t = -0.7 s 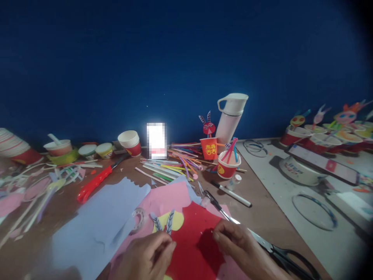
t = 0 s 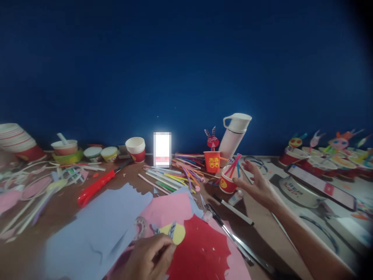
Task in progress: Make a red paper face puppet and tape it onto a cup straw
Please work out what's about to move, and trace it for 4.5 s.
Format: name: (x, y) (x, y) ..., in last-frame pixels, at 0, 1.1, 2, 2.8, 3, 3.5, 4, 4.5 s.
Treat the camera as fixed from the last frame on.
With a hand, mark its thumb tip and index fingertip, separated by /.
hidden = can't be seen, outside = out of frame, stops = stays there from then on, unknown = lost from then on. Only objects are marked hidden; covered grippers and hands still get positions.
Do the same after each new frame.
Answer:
red paper cup with pink and blue straws: (230, 180) (245, 185) (143, 260) outside outside outside outside outside
right hand: (234, 178)/(244, 160) (247, 195)/(264, 162) outside/(150, 212) (217, 237)/(213, 227) (219, 230)/(216, 227) (218, 228)/(215, 228) (216, 236)/(212, 232) (215, 236)/(211, 233)

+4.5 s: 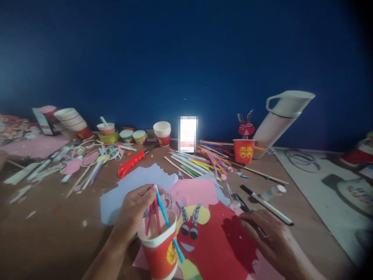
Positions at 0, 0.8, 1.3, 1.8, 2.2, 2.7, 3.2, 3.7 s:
left hand: (158, 188)/(161, 192) (159, 190)/(159, 189) (158, 192)/(159, 190) (161, 193)/(163, 191) (162, 193)/(165, 192) (162, 193)/(165, 191) (152, 186)/(156, 185) (154, 188)/(157, 187)
right hand: (243, 224)/(238, 221) (249, 211)/(244, 208) (241, 210)/(231, 199) (241, 216)/(236, 207) (241, 218)/(236, 209) (239, 218)/(236, 210) (246, 213)/(241, 206) (247, 218)/(239, 211)

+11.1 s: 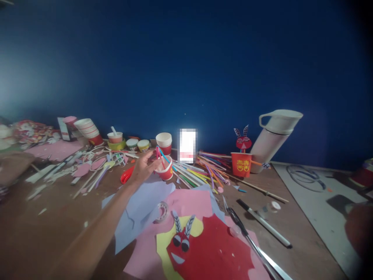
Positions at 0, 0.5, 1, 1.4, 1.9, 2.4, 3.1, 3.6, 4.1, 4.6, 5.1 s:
red paper cup with pink and blue straws: (165, 169) (164, 168) (164, 168) (164, 168) (164, 168) (164, 168) (164, 169) (178, 180) (234, 186) (240, 188) (254, 192)
white glue stick: (269, 208) (269, 208) (269, 208) (269, 208) (269, 208) (269, 208) (269, 208) (269, 208) (269, 208) (274, 210) (280, 209)
left hand: (161, 159)/(161, 152) (145, 176)/(145, 168) (166, 230)/(164, 238) (168, 253)/(173, 258) (172, 261)/(182, 254) (188, 248)/(195, 256) (156, 173)/(159, 167) (167, 182)/(171, 181) (229, 185)/(232, 188) (238, 190)/(239, 193) (252, 194)/(253, 195)

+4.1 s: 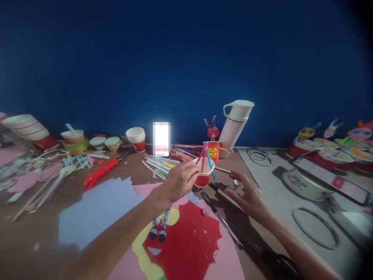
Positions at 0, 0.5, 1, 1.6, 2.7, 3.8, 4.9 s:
red paper cup with pink and blue straws: (203, 173) (209, 174) (220, 175) stops
white glue stick: (234, 185) (237, 187) (241, 185) (240, 186) (221, 212) (205, 227) (201, 236)
clear glue stick cap: (206, 212) (206, 212) (206, 212) (206, 212) (206, 212) (192, 212) (186, 219)
left hand: (199, 173)/(202, 175) (207, 176)/(208, 178) (218, 177)/(220, 178) (168, 190)/(175, 187) (208, 226)/(209, 210) (204, 226)/(203, 226) (202, 231)/(199, 230)
right hand: (228, 188)/(231, 172) (233, 188)/(232, 178) (234, 186)/(237, 174) (234, 188)/(238, 174) (223, 221)/(215, 210) (210, 243)/(205, 224) (213, 232)/(210, 271)

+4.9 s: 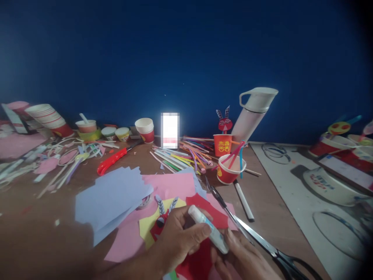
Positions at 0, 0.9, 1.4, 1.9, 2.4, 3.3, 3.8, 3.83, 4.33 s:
white glue stick: (209, 229) (207, 222) (204, 220) (206, 218) (208, 222) (219, 226) (211, 229) (211, 229) (211, 233)
clear glue stick cap: (194, 212) (191, 209) (189, 209) (192, 209) (194, 212) (191, 213) (194, 219) (195, 220) hidden
left hand: (211, 225)/(208, 223) (207, 219)/(205, 219) (206, 218)/(202, 217) (204, 216)/(203, 217) (206, 219)/(206, 218) (191, 202)/(197, 200) (196, 206)/(202, 204) (196, 206)/(203, 204) (202, 217)/(208, 209)
right hand: (223, 227)/(218, 264) (222, 229)/(214, 250) (221, 221)/(214, 250) (220, 220)/(216, 237) (219, 232)/(217, 234) (227, 235)/(221, 225) (218, 237)/(213, 228) (217, 238)/(213, 227) (217, 243)/(210, 227)

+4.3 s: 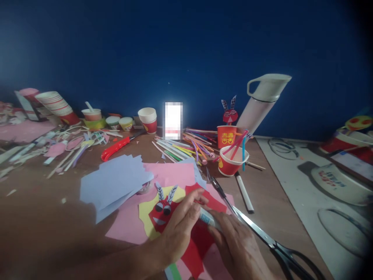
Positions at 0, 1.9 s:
white glue stick: (207, 218) (269, 185)
left hand: (199, 202)/(206, 196) (160, 222)/(165, 209)
right hand: (213, 228)/(206, 213) (259, 188)/(268, 192)

